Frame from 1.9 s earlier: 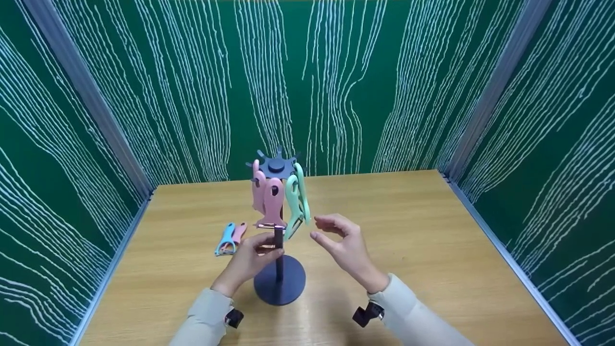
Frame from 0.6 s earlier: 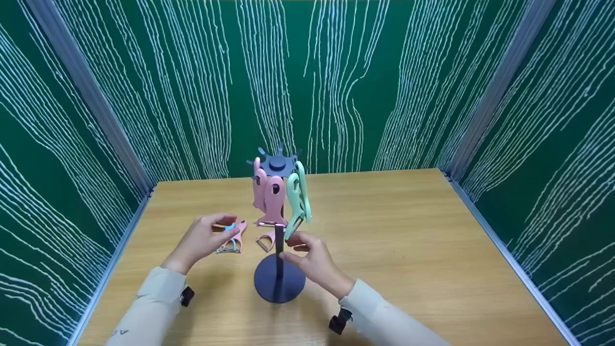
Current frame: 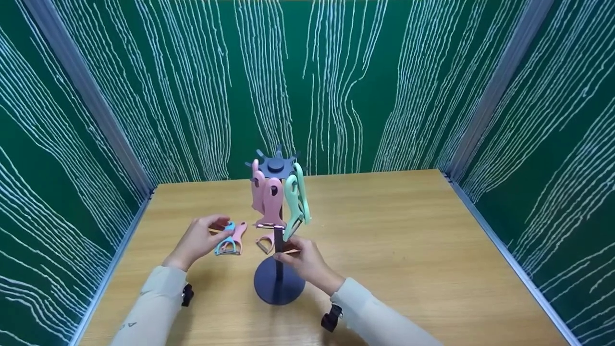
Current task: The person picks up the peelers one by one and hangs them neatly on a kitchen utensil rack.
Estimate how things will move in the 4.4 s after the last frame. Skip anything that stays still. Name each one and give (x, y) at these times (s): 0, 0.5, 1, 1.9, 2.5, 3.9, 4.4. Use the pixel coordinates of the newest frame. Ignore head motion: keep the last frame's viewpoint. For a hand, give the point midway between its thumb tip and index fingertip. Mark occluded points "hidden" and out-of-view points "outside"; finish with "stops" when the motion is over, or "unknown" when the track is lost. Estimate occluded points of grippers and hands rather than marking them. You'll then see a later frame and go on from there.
blue fish-shaped peeler: (228, 238) (228, 238) (228, 238) (227, 235) (221, 237) (224, 206) (230, 194)
left hand: (245, 223) (241, 223) (238, 225) (242, 233) (234, 240) (238, 206) (242, 193)

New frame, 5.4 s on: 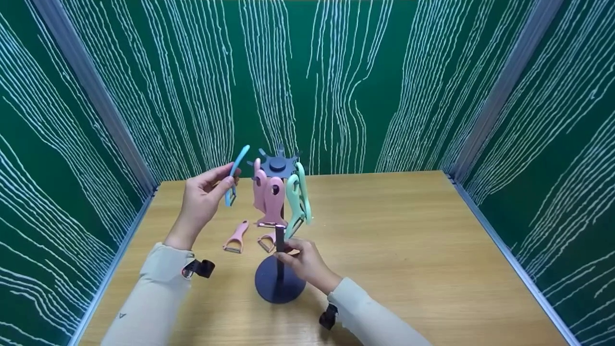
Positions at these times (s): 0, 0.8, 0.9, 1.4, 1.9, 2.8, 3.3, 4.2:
blue fish-shaped peeler: (235, 170) (247, 166) (249, 167) (251, 173) (250, 179) (247, 191) (247, 190) (252, 190)
left hand: (246, 170) (258, 163) (260, 164) (263, 170) (262, 178) (262, 191) (259, 190) (257, 197)

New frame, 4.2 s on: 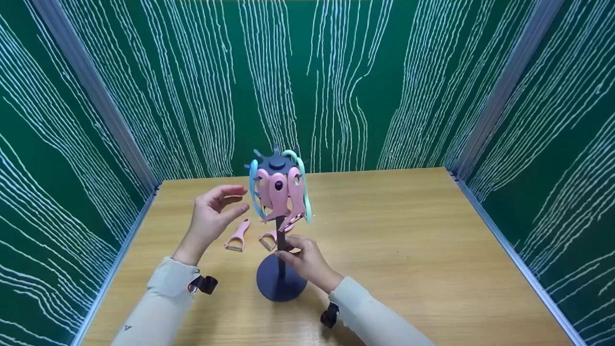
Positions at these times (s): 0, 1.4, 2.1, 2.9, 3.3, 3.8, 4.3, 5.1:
pink fish-shaped peeler: (238, 235) (238, 235) (238, 235) (240, 233) (240, 233) (238, 235) (234, 230) (236, 213)
left hand: (258, 195) (260, 220) (255, 227) (255, 229) (252, 233) (248, 235) (248, 229) (251, 213)

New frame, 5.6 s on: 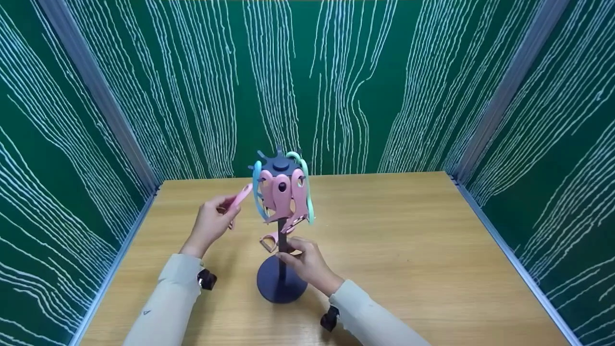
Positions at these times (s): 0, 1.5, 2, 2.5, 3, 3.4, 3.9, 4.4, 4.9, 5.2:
blue fish-shaped peeler: (256, 189) (256, 189) (256, 189) (260, 198) (273, 200) (281, 200) stops
pink fish-shaped peeler: (238, 200) (247, 167) (253, 174) (253, 186) (257, 190) (262, 192) stops
left hand: (252, 200) (259, 166) (268, 174) (270, 184) (273, 191) (275, 195) (273, 195) (267, 195) (260, 196) (258, 198)

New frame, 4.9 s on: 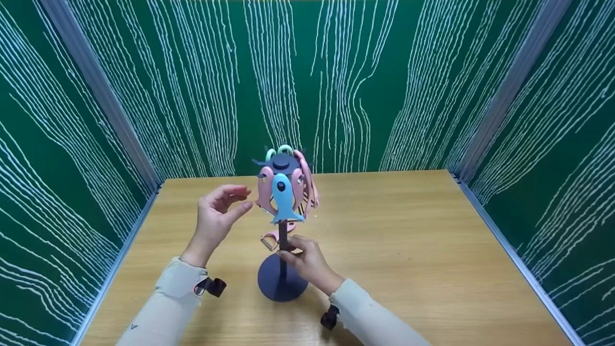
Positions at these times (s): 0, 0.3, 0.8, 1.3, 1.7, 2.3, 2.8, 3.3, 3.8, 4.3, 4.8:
pink fish-shaped peeler: (276, 235) (276, 235) (276, 235) (276, 235) (276, 235) (276, 235) (276, 235) (276, 234) (258, 236) stops
left hand: (261, 194) (258, 196) (262, 201) (270, 208) (272, 215) (276, 229) (283, 236) (285, 240) (265, 243) (263, 239) (267, 236)

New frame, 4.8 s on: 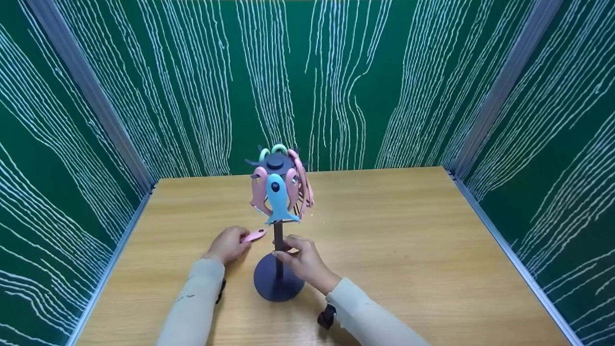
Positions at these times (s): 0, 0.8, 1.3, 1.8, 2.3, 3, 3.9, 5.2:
pink fish-shaped peeler: (251, 237) (239, 223) (234, 213) (232, 204) (232, 194) (230, 179) (233, 172) (249, 184)
left hand: (262, 236) (252, 224) (247, 214) (245, 205) (246, 195) (244, 181) (247, 173) (260, 187)

